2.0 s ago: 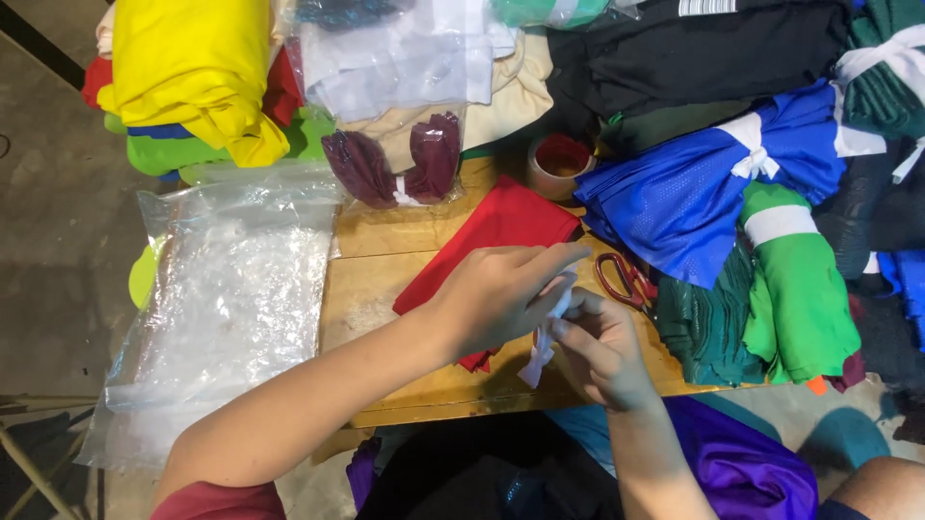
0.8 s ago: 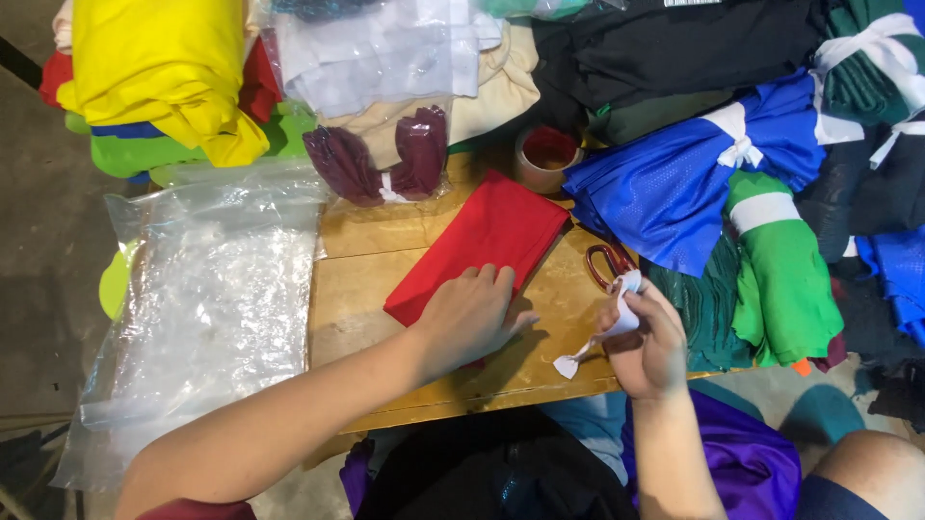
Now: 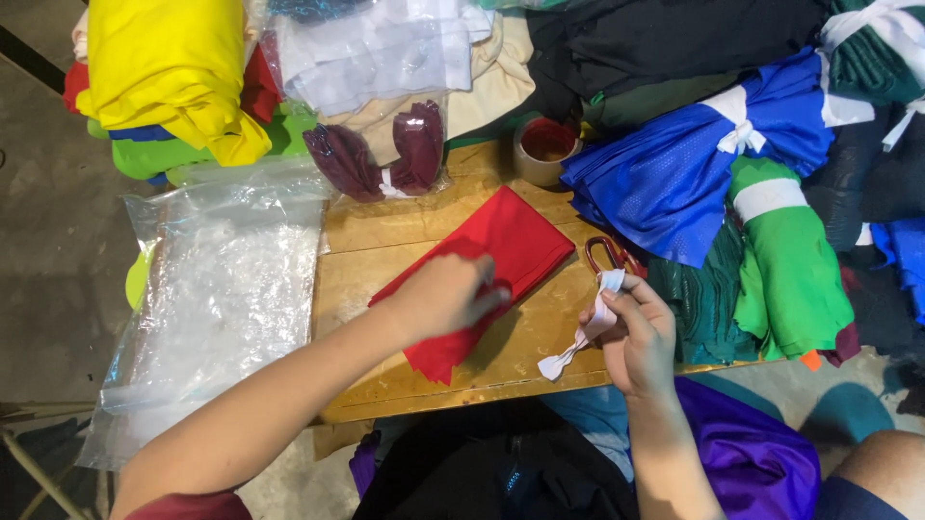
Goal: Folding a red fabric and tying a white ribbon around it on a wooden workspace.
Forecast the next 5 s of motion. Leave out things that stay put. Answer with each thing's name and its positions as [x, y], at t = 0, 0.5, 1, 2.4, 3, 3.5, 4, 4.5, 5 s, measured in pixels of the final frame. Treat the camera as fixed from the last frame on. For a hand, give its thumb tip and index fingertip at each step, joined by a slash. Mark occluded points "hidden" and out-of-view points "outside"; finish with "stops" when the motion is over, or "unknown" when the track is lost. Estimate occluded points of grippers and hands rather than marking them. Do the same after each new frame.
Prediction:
folded red fabric: [477, 277] [479, 291] [474, 296] [459, 283] [460, 285] [469, 290] [469, 290] [465, 283] [468, 278]
white ribbon: [596, 318] [597, 318] [607, 286] [552, 288] [560, 303] [551, 313] [541, 323] [525, 298] [518, 309]
left hand: [499, 302]/[482, 288] [517, 228]/[539, 204] [512, 237]/[536, 222] [453, 212]/[473, 209] [462, 212]/[471, 210] [438, 232]/[438, 231] [429, 246]/[431, 246] [435, 231]/[438, 222] [393, 248]/[404, 256]
right hand: [605, 294]/[601, 277] [610, 293]/[609, 279] [603, 244]/[599, 232] [509, 224]/[510, 224] [535, 249]/[528, 243] [550, 280]/[566, 244] [528, 329]/[527, 321] [512, 300]/[517, 300] [518, 315]/[526, 328]

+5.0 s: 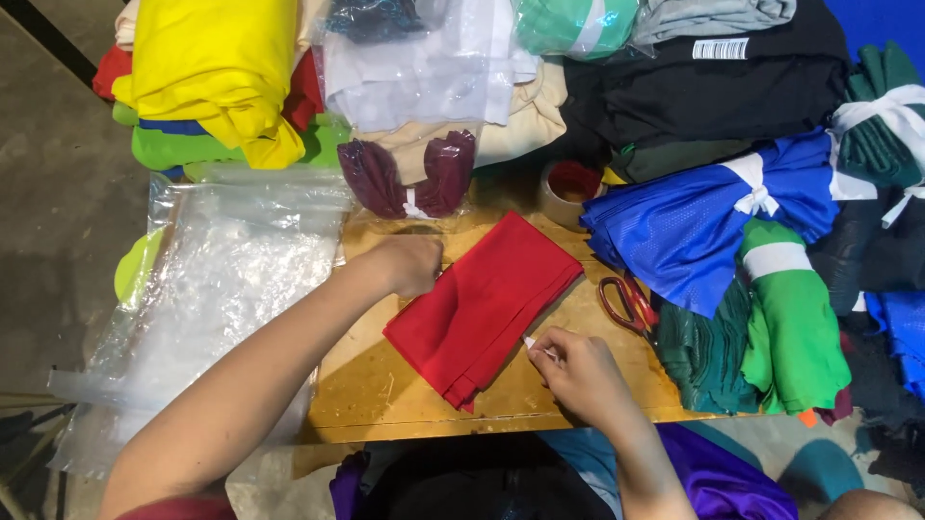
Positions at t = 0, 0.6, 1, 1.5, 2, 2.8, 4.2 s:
folded red fabric: [483, 308] [493, 303] [497, 300] [509, 313] [511, 263] [481, 286] [497, 309]
white ribbon: [530, 344] [537, 344] [523, 271] [527, 291] [519, 258] [503, 284] [467, 332]
left hand: [411, 270]/[420, 279] [469, 263]/[470, 251] [506, 273]/[507, 256] [527, 286]/[523, 270] [467, 279]/[480, 259] [558, 234]/[543, 238] [479, 346]/[476, 318]
right hand: [531, 350]/[537, 364] [540, 353]/[519, 352] [522, 261]/[513, 249] [509, 280]/[499, 279] [526, 258]/[519, 248] [516, 282]/[513, 282] [478, 333]/[473, 336]

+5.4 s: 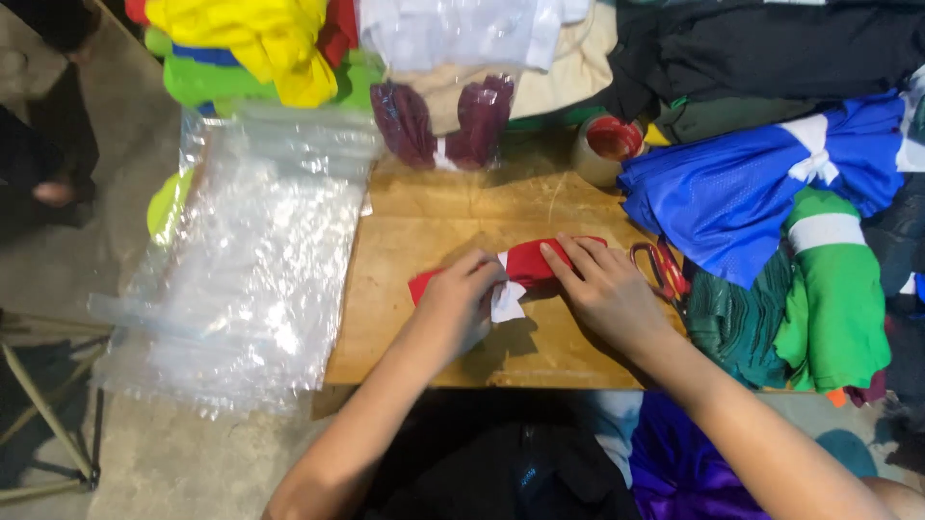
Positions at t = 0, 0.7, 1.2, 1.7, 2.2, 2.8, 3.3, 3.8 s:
folded red fabric: [520, 266] [498, 254] [494, 244] [494, 252] [500, 241] [510, 237] [502, 254] [505, 246]
white ribbon: [507, 293] [490, 279] [482, 281] [504, 274] [515, 258] [526, 234] [531, 238] [523, 230]
left hand: [497, 287]/[503, 284] [473, 284]/[483, 273] [485, 280]/[494, 261] [487, 283]/[484, 264] [502, 297]/[492, 274] [522, 375]/[545, 338] [511, 231]/[515, 210] [503, 223]/[504, 209]
right hand: [564, 280]/[550, 253] [513, 237]/[499, 227] [490, 277]/[479, 251] [502, 266]/[483, 259] [506, 252]/[495, 237] [541, 232]/[511, 217] [517, 233]/[509, 220] [515, 230]/[505, 207]

